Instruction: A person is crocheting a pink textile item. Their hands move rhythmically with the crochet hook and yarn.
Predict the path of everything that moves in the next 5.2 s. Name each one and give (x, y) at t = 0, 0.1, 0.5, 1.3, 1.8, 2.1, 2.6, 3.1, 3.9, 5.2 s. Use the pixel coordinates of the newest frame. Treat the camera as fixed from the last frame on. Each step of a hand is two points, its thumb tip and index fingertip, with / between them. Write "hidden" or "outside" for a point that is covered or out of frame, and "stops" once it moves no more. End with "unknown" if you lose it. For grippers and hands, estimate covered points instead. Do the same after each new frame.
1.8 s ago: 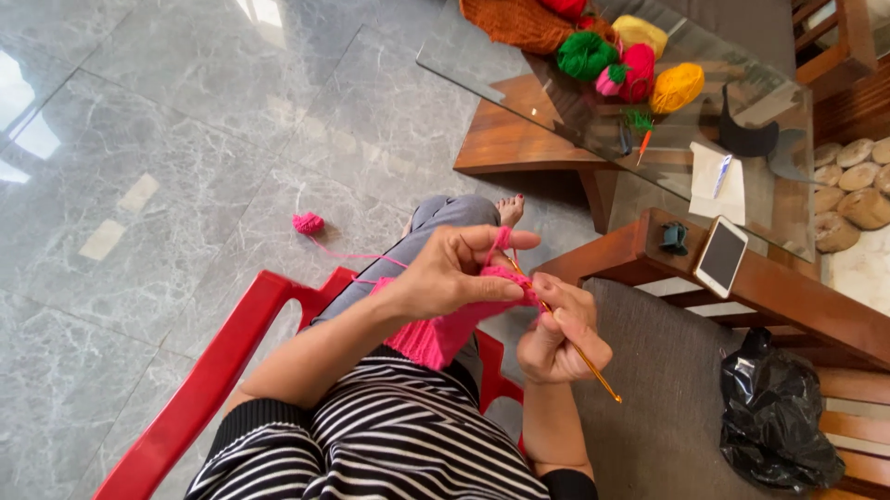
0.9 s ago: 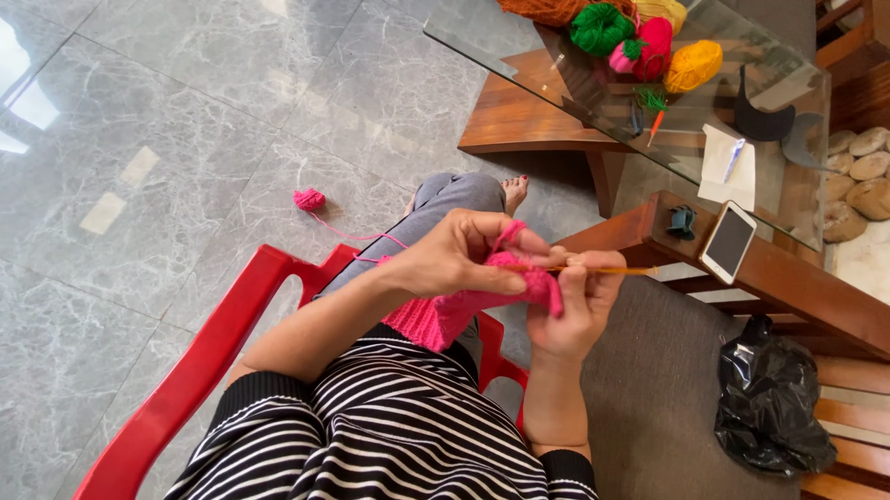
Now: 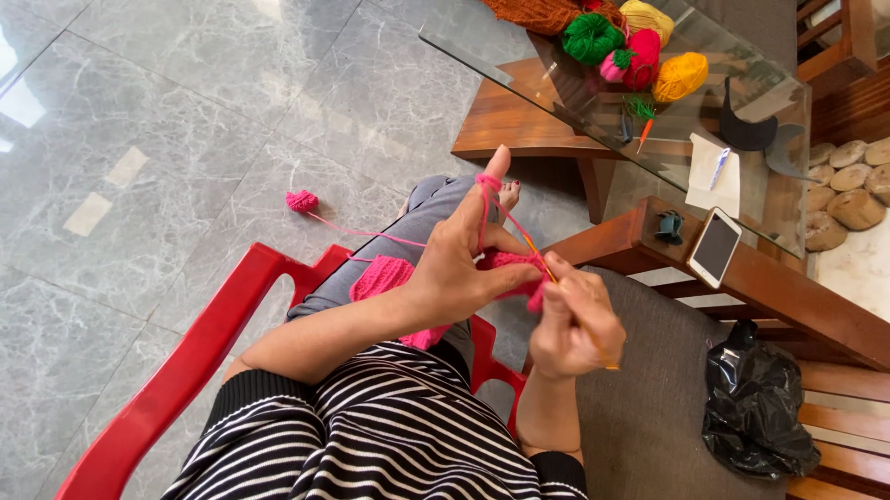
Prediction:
orange crochet hook: (559, 287) (546, 298) (593, 319) (560, 289) (585, 311) (601, 323) (593, 303) (572, 279) (611, 274) (572, 317)
pink crocheted piece: (442, 289) (441, 288) (446, 304) (443, 298) (446, 305) (449, 297) (439, 314) (423, 293) (467, 319) (444, 300)
left hand: (540, 272)/(503, 153) (535, 273)/(499, 153) (520, 290)/(506, 147) (531, 281)/(526, 178) (530, 284)/(515, 149) (523, 282)/(528, 160) (491, 309)/(552, 255) (527, 263)/(543, 206) (479, 253)/(505, 171) (545, 298)/(557, 194)
right hand: (554, 288)/(561, 289) (540, 288)/(551, 293) (576, 310)/(583, 309) (547, 285)/(559, 286) (564, 300)/(569, 291) (591, 319)/(592, 310) (605, 307)/(596, 300) (572, 277)/(569, 277) (617, 273)/(610, 275) (554, 291)/(578, 302)

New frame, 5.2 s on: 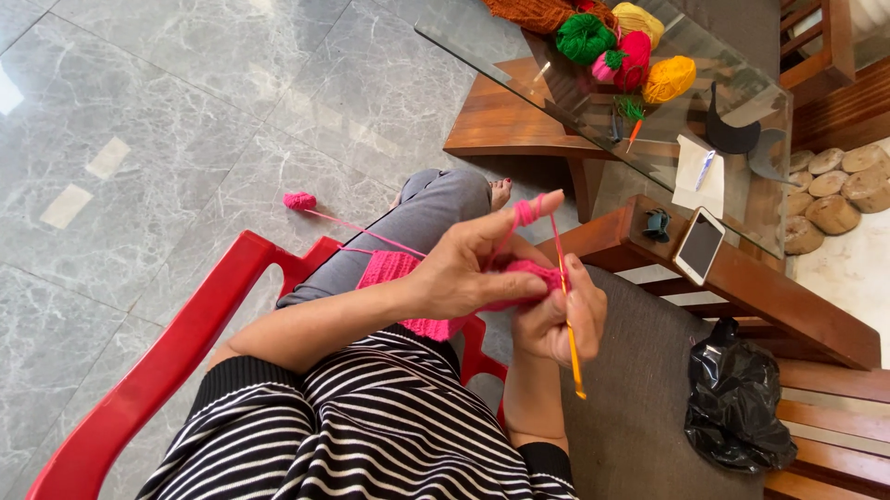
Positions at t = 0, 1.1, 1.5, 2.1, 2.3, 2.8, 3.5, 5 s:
orange crochet hook: (569, 317) (606, 295) (578, 317) (547, 292) (569, 293) (598, 280) (536, 278) (531, 278)
left hand: (544, 297)/(558, 195) (521, 280)/(550, 222) (524, 254)/(542, 207) (535, 258)/(536, 192) (529, 255)/(532, 197) (517, 267)/(522, 232) (525, 263)/(508, 150) (525, 274)/(530, 172)
right hand: (552, 291)/(575, 302) (602, 292)/(606, 294) (556, 295)/(559, 287) (540, 288)/(555, 295) (564, 289)/(571, 291) (599, 279)/(603, 282) (526, 273)/(539, 278) (519, 276)/(531, 280)

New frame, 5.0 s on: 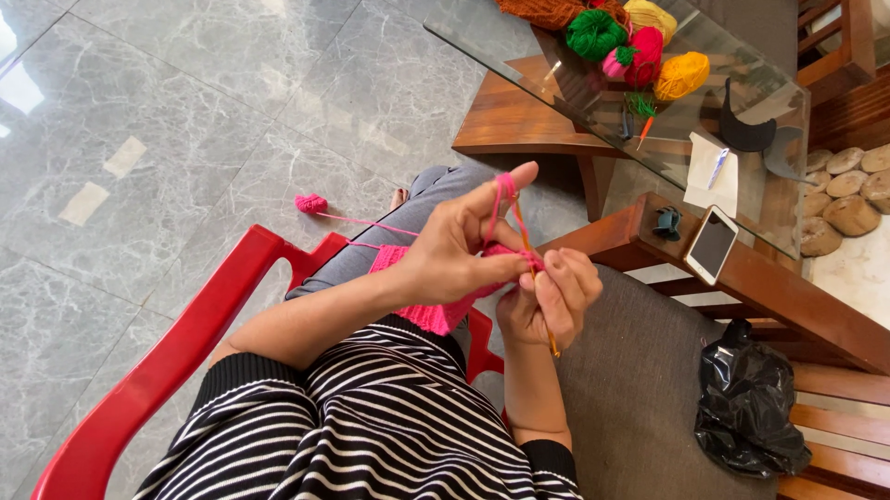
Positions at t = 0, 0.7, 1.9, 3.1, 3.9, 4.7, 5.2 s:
orange crochet hook: (537, 278) (601, 304) (615, 275) (595, 309) (607, 281) (611, 295) (601, 314)
pink crocheted piece: (448, 297) (448, 302) (480, 311) (474, 293) (467, 285) stops
left hand: (530, 273)/(536, 171) (505, 286)/(548, 222) (523, 291)/(538, 262) (534, 295)/(545, 207) (521, 297)/(550, 230) (517, 285)/(543, 224) (516, 275)/(539, 224)
right hand: (525, 275)/(537, 280) (608, 305)/(608, 303) (610, 273)/(611, 274) (589, 305)/(595, 296) (620, 277)/(617, 275) (613, 295)/(617, 293) (587, 308)/(597, 304)

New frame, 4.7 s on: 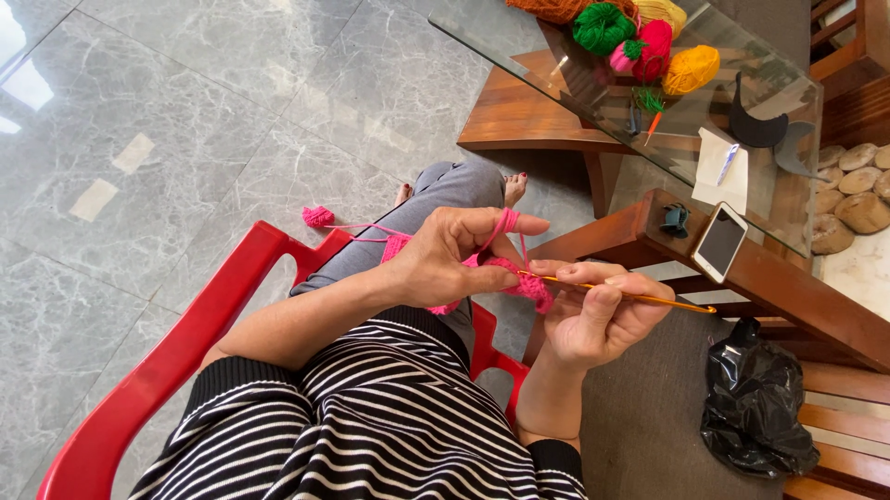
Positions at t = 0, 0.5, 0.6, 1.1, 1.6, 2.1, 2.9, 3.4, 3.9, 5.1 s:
orange crochet hook: (615, 292) (604, 311) (591, 319) (578, 332) (528, 281) (548, 325) (591, 294) (556, 263) (563, 261) (532, 290)
pink crocheted piece: (470, 278) (470, 274) (465, 275) (461, 273) (454, 280) (455, 280) (459, 284) (463, 288) (470, 281) (454, 269)
left hand: (520, 280)/(546, 219) (518, 270)/(543, 219) (515, 267)/(537, 216) (518, 260)/(540, 215) (521, 258)/(526, 185) (516, 255)/(528, 201) (500, 266)/(520, 241) (512, 277)/(515, 239) (497, 296)/(516, 153) (534, 276)/(511, 147)
right hand: (617, 291)/(622, 289) (590, 304)/(600, 300) (579, 311)/(592, 307) (562, 316)/(580, 316) (520, 276)/(531, 282) (541, 316)/(558, 316) (586, 281)/(588, 294) (560, 260)/(566, 263) (575, 255)/(572, 252) (523, 285)/(535, 295)

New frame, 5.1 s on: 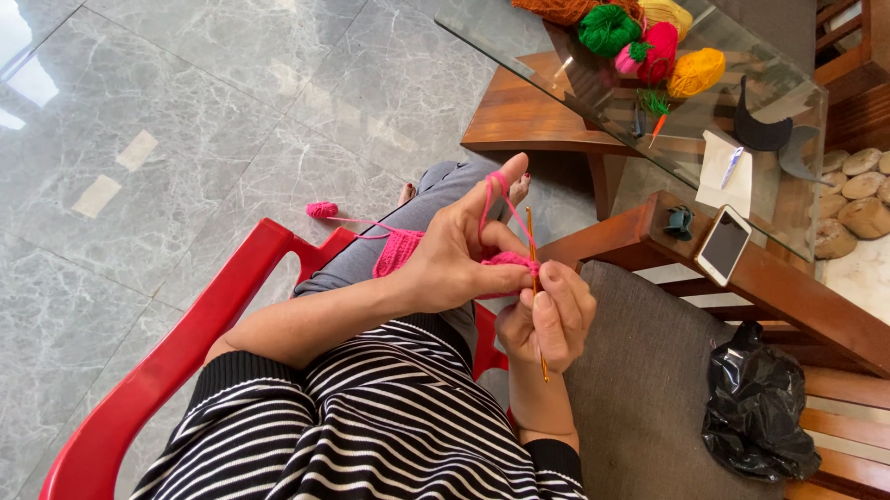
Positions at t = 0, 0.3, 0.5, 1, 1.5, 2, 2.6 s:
orange crochet hook: (537, 293) (562, 282) (599, 307) (587, 304) (574, 300) (575, 256) (566, 269)
pink crocheted piece: (459, 271) (468, 285) (472, 283) (474, 279) (473, 277) (475, 293) (471, 280)
left hand: (539, 279)/(518, 150) (528, 281)/(513, 153) (526, 273)/(513, 148) (512, 259)/(534, 185) (504, 255)/(522, 227) (514, 281)/(540, 207) (523, 261)/(521, 164)
right hand: (527, 288)/(539, 297) (560, 285)/(566, 284) (588, 302)/(592, 301) (574, 295)/(583, 298) (558, 286)/(570, 289) (581, 252)/(581, 250) (566, 271)/(573, 272)

